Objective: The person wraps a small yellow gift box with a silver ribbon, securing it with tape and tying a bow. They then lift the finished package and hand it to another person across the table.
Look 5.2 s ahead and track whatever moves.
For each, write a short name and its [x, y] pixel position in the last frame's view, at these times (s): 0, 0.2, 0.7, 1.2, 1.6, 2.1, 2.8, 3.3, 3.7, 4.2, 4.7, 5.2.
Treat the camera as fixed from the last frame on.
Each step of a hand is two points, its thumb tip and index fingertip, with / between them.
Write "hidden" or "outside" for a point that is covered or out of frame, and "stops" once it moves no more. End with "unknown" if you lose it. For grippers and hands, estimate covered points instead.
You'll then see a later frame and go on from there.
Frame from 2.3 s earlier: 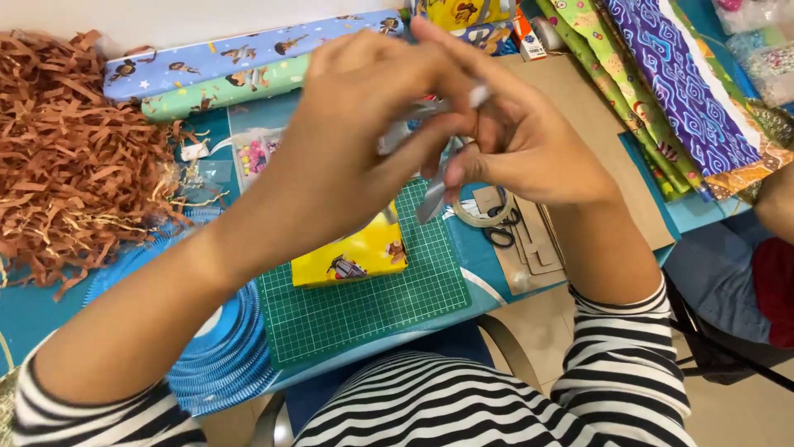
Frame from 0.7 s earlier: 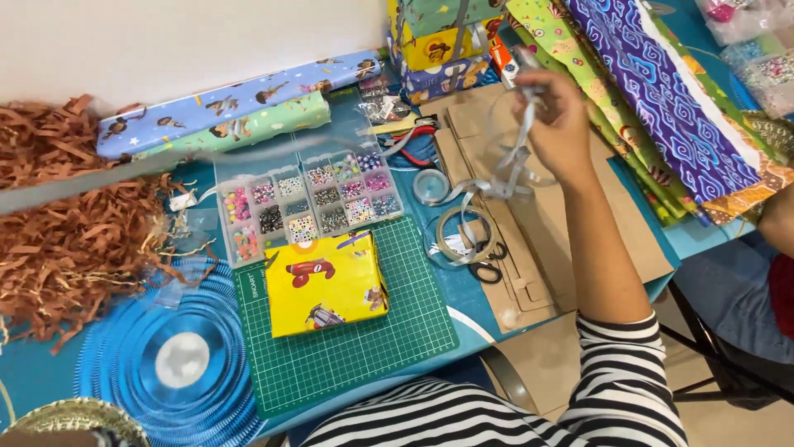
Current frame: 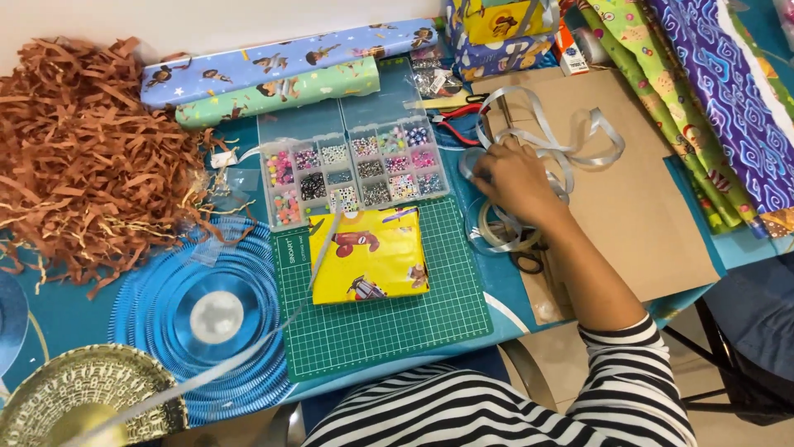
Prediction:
silver ribbon spool: [474, 165] [464, 144] [370, 222] [362, 204] [362, 214] [366, 223] [373, 218] [371, 199] [361, 191] [366, 203] stops
cut length of silver ribbon: [248, 354] [273, 358] [196, 285] stops
left hand: [47, 332]/[49, 312] [146, 271]/[142, 254] [363, 225]/[380, 192] [347, 208]/[358, 190] [351, 219]/[357, 203] [368, 235]/[373, 207] [369, 232]/[376, 209] [347, 203]/[354, 187] [338, 192]/[340, 181] [365, 217]/[348, 163] [350, 214]/[353, 201] [371, 233]/[380, 218]
right hand: [478, 182]/[480, 177] [472, 162]/[473, 159] [381, 229]/[378, 218] [392, 202]/[384, 203] [390, 214]/[379, 203] [385, 219]/[379, 216] [379, 222]/[374, 208] [416, 206]/[409, 181] [411, 209]/[401, 194] [394, 214]/[388, 196] [408, 208]/[394, 199] [382, 231]/[382, 219]

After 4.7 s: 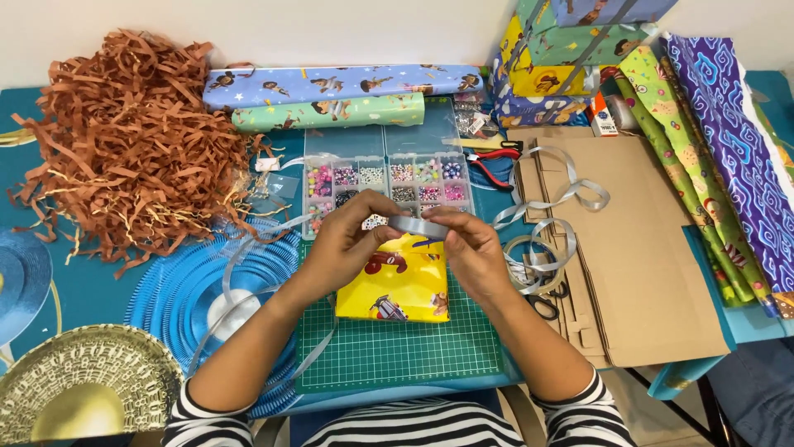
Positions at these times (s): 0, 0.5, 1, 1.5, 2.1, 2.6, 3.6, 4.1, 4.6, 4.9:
left hand: [393, 229]/[399, 218] [408, 250]/[421, 238] [391, 232]/[400, 222] [383, 221]/[387, 209] [414, 231]/[405, 224] [401, 239]/[417, 225] [401, 239]/[414, 225] [410, 254]/[424, 238] [403, 227]/[413, 214] [407, 251]/[424, 236]
right hand: [446, 233]/[433, 222] [419, 250]/[419, 239] [458, 235]/[441, 217] [446, 235]/[437, 213] [450, 233]/[440, 234] [429, 243]/[423, 228] [433, 247]/[425, 236] [421, 247]/[417, 232] [429, 236]/[424, 228] [419, 250]/[418, 232]

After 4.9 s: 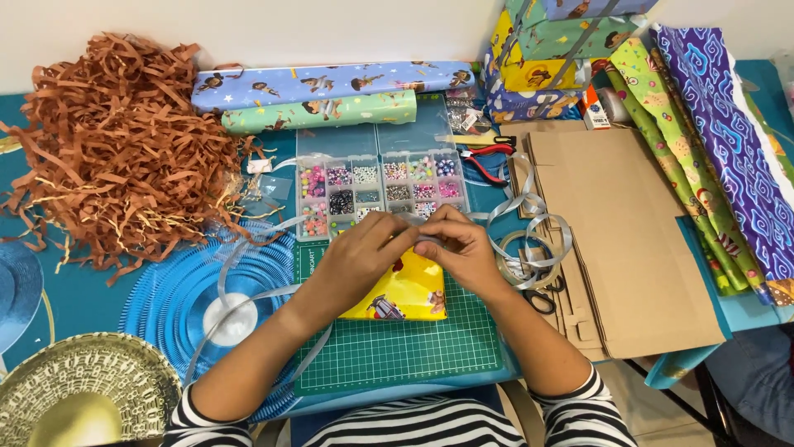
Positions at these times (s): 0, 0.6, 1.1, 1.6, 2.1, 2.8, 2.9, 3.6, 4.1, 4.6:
left hand: [402, 249]/[418, 234] [406, 252]/[421, 238] [399, 236]/[406, 220] [388, 232]/[397, 223] [385, 230]/[399, 219] [408, 248]/[419, 228] [403, 247]/[412, 230] [404, 258]/[416, 242] [401, 233]/[401, 221] [398, 246]/[412, 226]
right hand: [413, 248]/[412, 230] [413, 240]/[410, 233] [422, 239]/[417, 229] [422, 237]/[418, 223] [435, 233]/[434, 221] [422, 238]/[417, 230] [421, 241]/[418, 228] [419, 245]/[416, 234] [432, 236]/[426, 232] [429, 240]/[419, 234]

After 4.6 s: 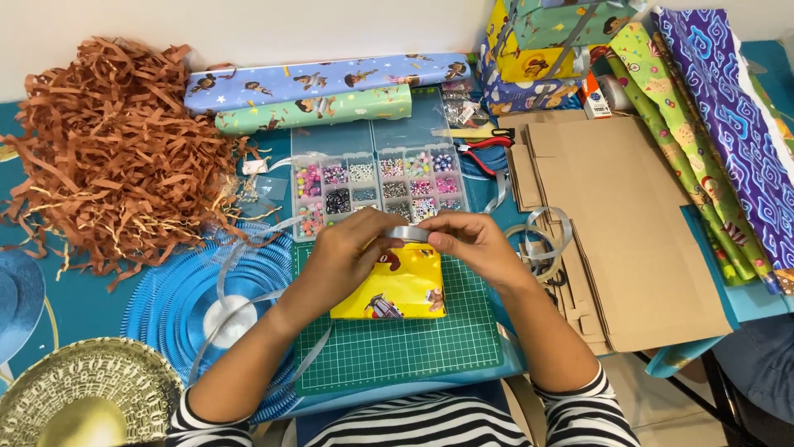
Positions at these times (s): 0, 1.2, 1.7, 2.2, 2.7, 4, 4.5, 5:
left hand: [394, 244]/[407, 224] [403, 248]/[418, 237] [395, 237]/[402, 221] [393, 247]/[403, 242] [405, 247]/[417, 236] [412, 258]/[413, 232] [390, 239]/[400, 229] [398, 249]/[402, 236]

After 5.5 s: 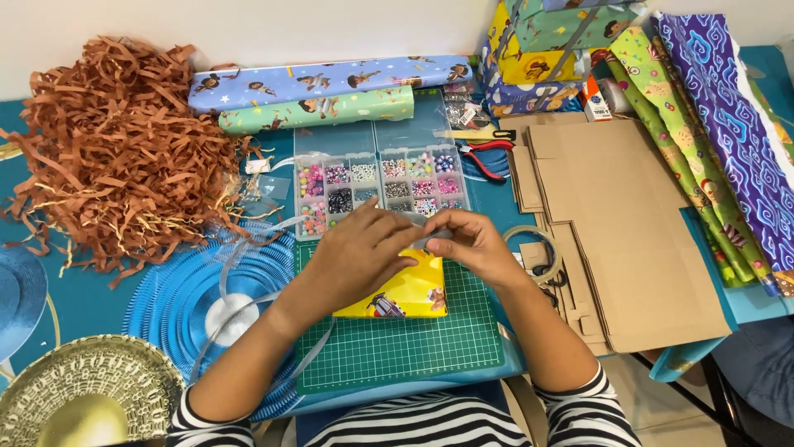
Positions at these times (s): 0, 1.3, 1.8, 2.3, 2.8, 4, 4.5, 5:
silver ribbon spool: [419, 231] [418, 239] [412, 238] [415, 231] [413, 234] [404, 246] [406, 257] [406, 264]
left hand: [416, 257]/[421, 235] [404, 246]/[402, 233] [396, 243]/[407, 230] [409, 256]/[423, 236] [400, 236]/[405, 226] [390, 264]/[389, 251] [389, 271]/[389, 256] [395, 277]/[398, 268]
right hand: [425, 246]/[422, 232] [445, 244]/[435, 239] [439, 241]/[425, 224] [428, 247]/[418, 233] [441, 246]/[428, 233] [428, 263]/[419, 247] [433, 259]/[423, 259] [426, 272]/[419, 263]

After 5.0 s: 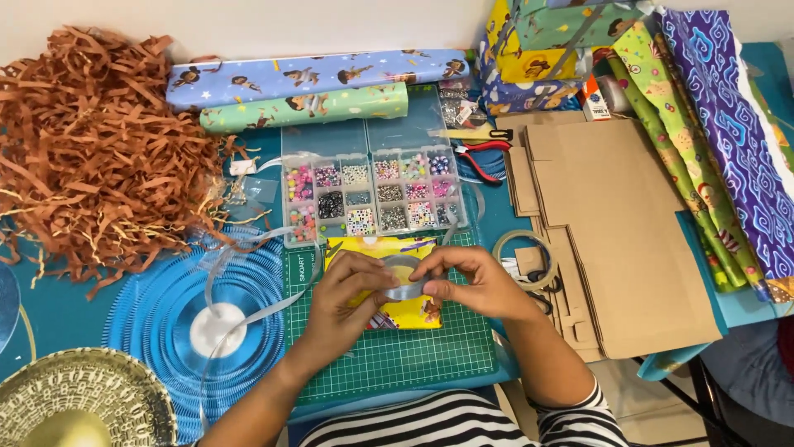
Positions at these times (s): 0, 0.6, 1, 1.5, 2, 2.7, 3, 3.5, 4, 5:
silver ribbon spool: [402, 278] [394, 259] [402, 272] [402, 280] [396, 276] [395, 275] [394, 274] [396, 263] [396, 273] [407, 277]
left hand: [390, 291]/[394, 283] [385, 276]/[392, 258] [383, 282]/[389, 269] [389, 289]/[395, 277] [385, 285]/[390, 272] [377, 278]/[383, 271] [394, 290]/[400, 273] [399, 289]/[403, 263] [381, 281]/[385, 274] [390, 287]/[394, 284]
right hand: [423, 287]/[415, 277] [408, 272]/[399, 263] [422, 273]/[415, 269] [423, 279]/[415, 277] [419, 273]/[409, 272] [421, 277]/[411, 270] [407, 276]/[401, 273] [411, 273]/[404, 267] [419, 275]/[409, 261] [428, 291]/[419, 283]

